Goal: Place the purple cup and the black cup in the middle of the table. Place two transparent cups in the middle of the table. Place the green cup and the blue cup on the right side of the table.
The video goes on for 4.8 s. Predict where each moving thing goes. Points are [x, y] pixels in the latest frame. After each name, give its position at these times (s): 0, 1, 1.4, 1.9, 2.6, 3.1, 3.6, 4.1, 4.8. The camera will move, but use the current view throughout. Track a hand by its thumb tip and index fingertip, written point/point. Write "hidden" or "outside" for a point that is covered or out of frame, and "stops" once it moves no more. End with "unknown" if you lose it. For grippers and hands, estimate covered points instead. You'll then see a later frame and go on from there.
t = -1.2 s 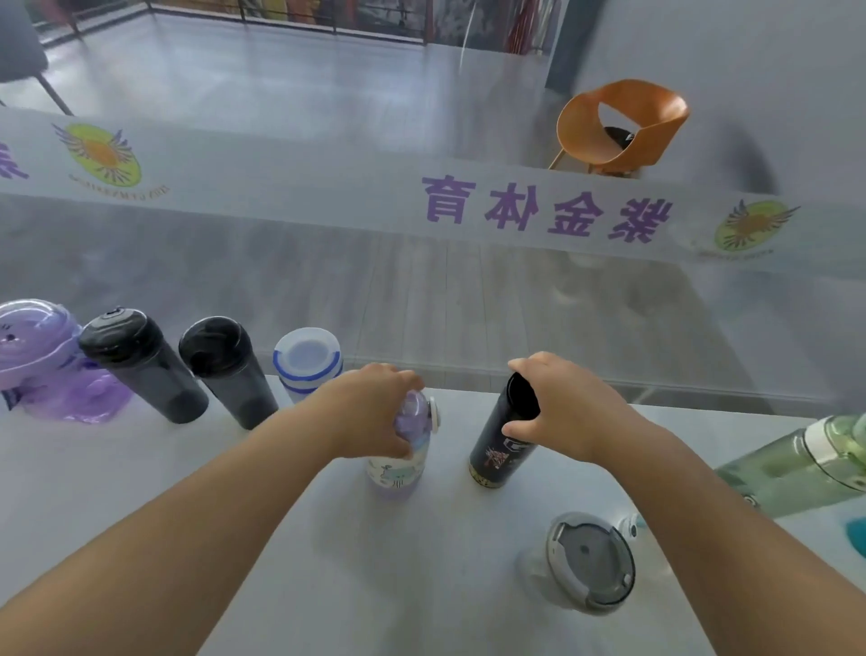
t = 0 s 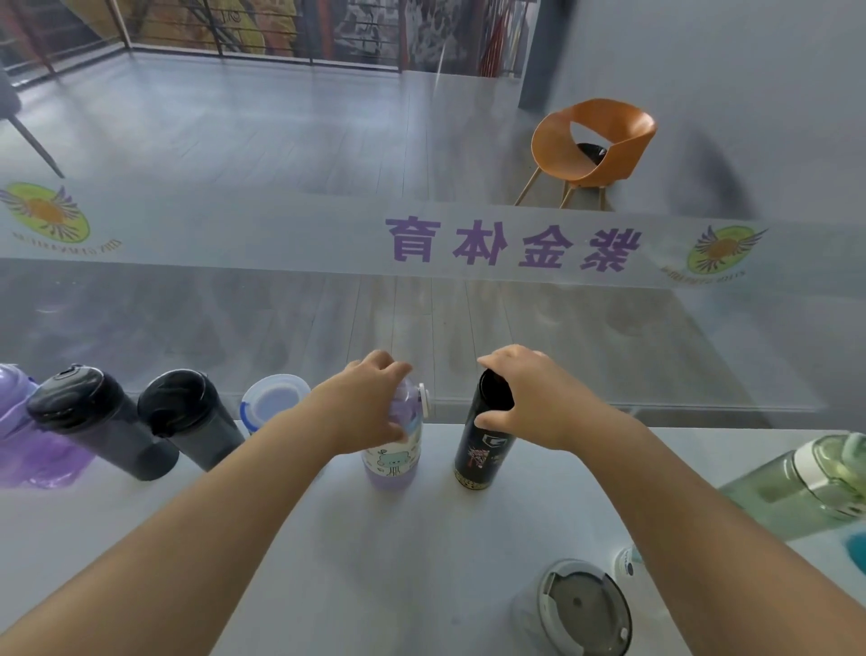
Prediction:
purple cartoon bottle: [394, 441] [377, 434] stops
wide clear cup with gray lid: [574, 613] [574, 613] [583, 614] [575, 602] [572, 489] [575, 456] [579, 455] [571, 455] [571, 455]
translucent white cup with loop: [636, 575] [636, 575] [674, 574] [650, 572] [641, 497] [637, 469] [644, 469] [648, 453] [648, 453]
left hand: [406, 426]/[412, 364] [548, 627]/[544, 549] [673, 655]/[637, 554] outside/[611, 561] [615, 515]/[597, 455] [607, 463]/[597, 413] [618, 457]/[600, 413] [656, 515]/[629, 470] outside/[863, 497]
right hand: [473, 413]/[475, 350] [721, 635]/[720, 592] [734, 630]/[718, 538] [698, 612]/[663, 530] [682, 532]/[659, 465] [663, 477]/[656, 435] [667, 460]/[661, 420] [761, 531]/[733, 476] outside

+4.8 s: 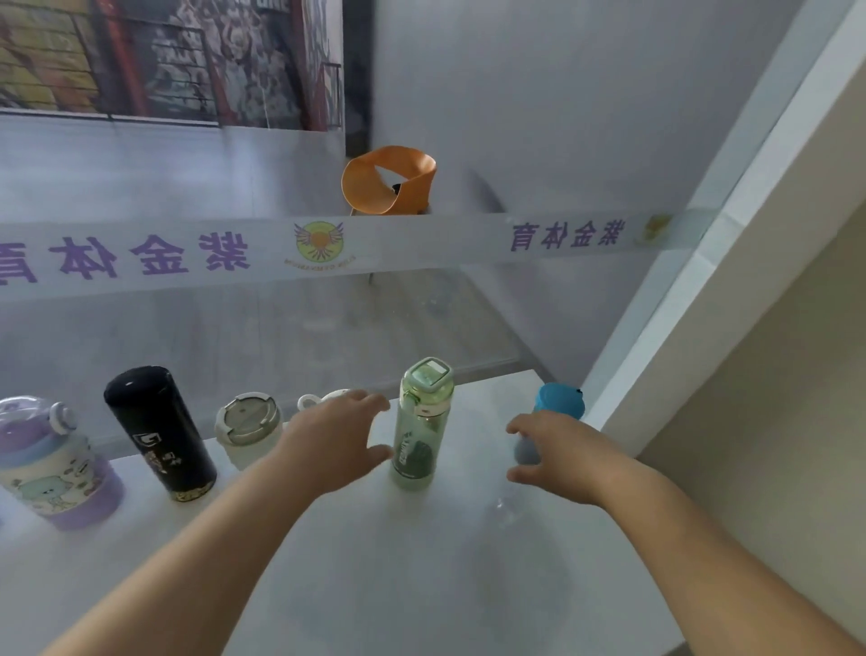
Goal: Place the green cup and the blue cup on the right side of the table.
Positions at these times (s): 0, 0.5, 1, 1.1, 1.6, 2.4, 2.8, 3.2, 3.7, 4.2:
green bottle: [422, 423] [427, 426] [427, 420] [429, 408] [438, 391] [441, 389] [438, 382] stops
slim clear bottle with gray cap: [516, 482] [523, 476] [508, 437] [501, 418] [498, 391] stops
teal blue bottle: [556, 408] [556, 408] [556, 408] [556, 408] [556, 408] [556, 408] [556, 408] [549, 423] [567, 406] [551, 383]
left hand: [399, 443]/[392, 395] [461, 415]/[438, 352] [460, 392]/[438, 346] [460, 382]/[438, 336] [467, 365]/[446, 320] [470, 361]/[451, 326] [492, 393]/[473, 384] [509, 422]/[491, 408] [521, 416]/[507, 399] [518, 418]/[503, 402]
right hand: [502, 467]/[500, 420] [534, 466]/[506, 422] [518, 421]/[503, 396] [512, 405]/[499, 378] [508, 371]/[499, 353] [518, 355]/[504, 325] [563, 384]/[550, 355] [553, 418]/[549, 381] [574, 398]/[574, 378] [554, 371]/[557, 348]

